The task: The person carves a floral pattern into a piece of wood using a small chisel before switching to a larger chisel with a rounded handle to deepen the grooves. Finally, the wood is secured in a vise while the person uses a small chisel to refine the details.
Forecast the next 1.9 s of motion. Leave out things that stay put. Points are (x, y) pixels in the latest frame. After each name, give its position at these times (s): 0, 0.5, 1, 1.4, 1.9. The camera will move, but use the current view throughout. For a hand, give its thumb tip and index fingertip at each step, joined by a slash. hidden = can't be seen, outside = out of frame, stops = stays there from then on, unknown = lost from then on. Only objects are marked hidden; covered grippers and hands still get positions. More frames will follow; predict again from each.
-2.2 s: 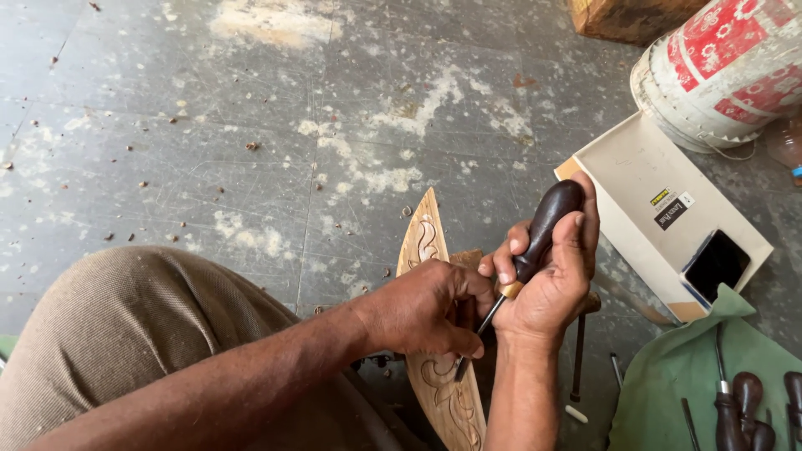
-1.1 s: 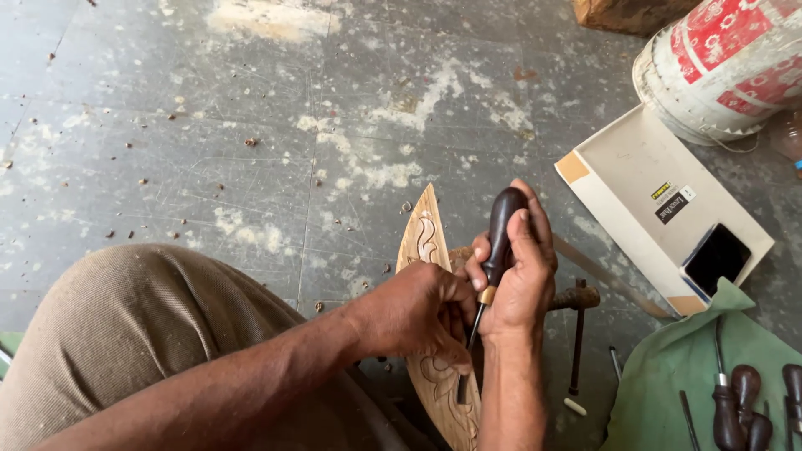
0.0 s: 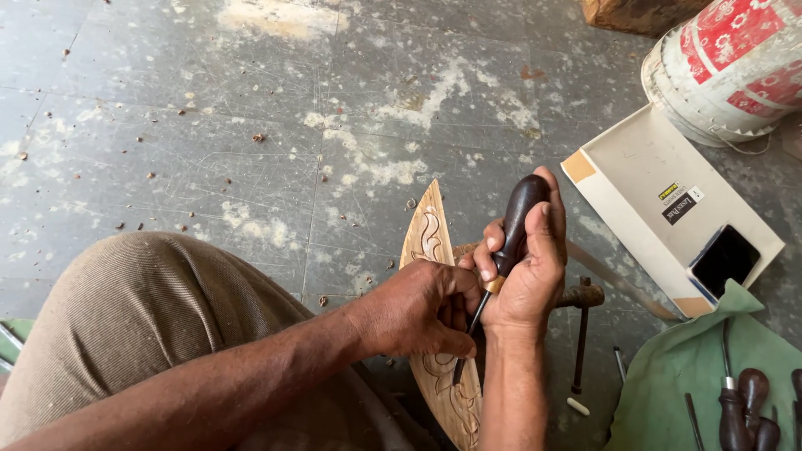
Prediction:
right hand: (555, 204)/(544, 168) (556, 201)/(544, 165) (548, 198)/(538, 161) (531, 198)/(521, 165) (556, 199)/(545, 158)

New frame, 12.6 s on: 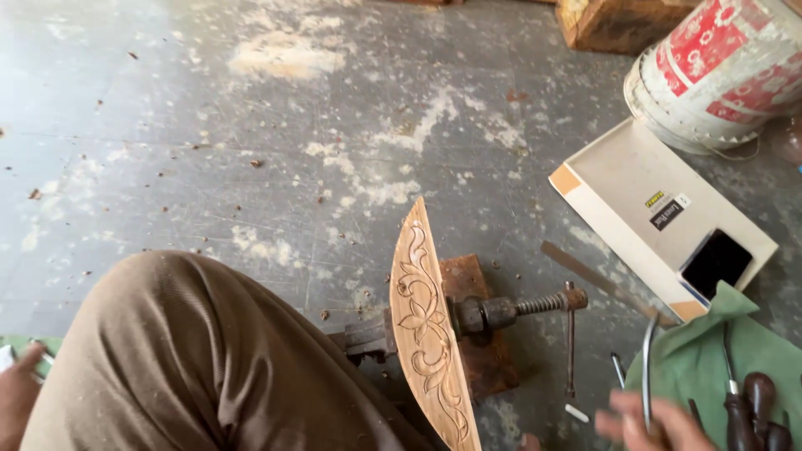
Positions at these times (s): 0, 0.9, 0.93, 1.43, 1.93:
larger chisel with rounded dark handle: (649, 413) (539, 343) (526, 340) (366, 254) (423, 239)
left hand: (160, 381)/(126, 376) (92, 184)/(58, 170) (110, 175)/(105, 153) (356, 304)/(348, 307) (419, 317)/(421, 285)
right hand: (625, 407)/(621, 391) (534, 359)/(530, 306) (526, 361)/(518, 300) (378, 196)/(362, 185) (441, 171)/(437, 134)

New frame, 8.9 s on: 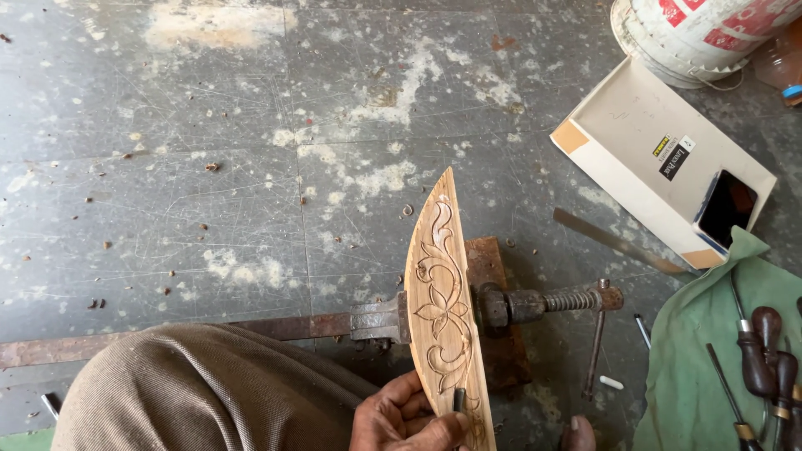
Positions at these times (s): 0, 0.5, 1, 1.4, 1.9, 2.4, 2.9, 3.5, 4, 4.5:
larger chisel with rounded dark handle: (459, 420) (459, 418) (596, 401) (539, 393) (417, 297) (460, 289) (451, 285) (448, 296) (448, 295) (435, 303)
left hand: (451, 412)/(445, 368) (455, 402)/(448, 371) (391, 396)/(396, 380) (483, 429)/(487, 388) (436, 370)/(434, 356) (491, 367)/(468, 297) (475, 361)/(452, 300) (474, 366)/(450, 311) (470, 369)/(443, 325) (471, 361)/(438, 332)

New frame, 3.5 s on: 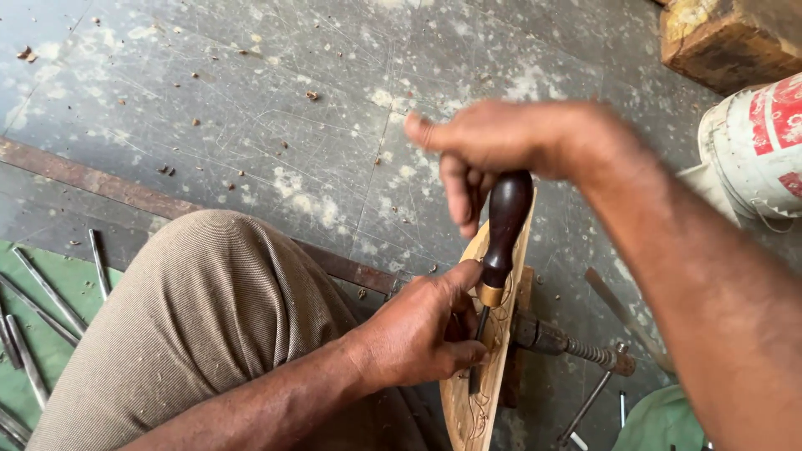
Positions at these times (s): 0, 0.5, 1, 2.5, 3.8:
larger chisel with rounded dark handle: (494, 283) (486, 285) (469, 288) stops
left hand: (482, 355)/(480, 299) (478, 356)/(471, 308) (481, 350)/(462, 313) (482, 354)/(469, 318) (482, 358)/(480, 298)
right hand: (403, 127)/(461, 213) (391, 100)/(449, 189) (351, 48)/(411, 161) (323, 133)/(407, 204) (362, 168)/(425, 230)

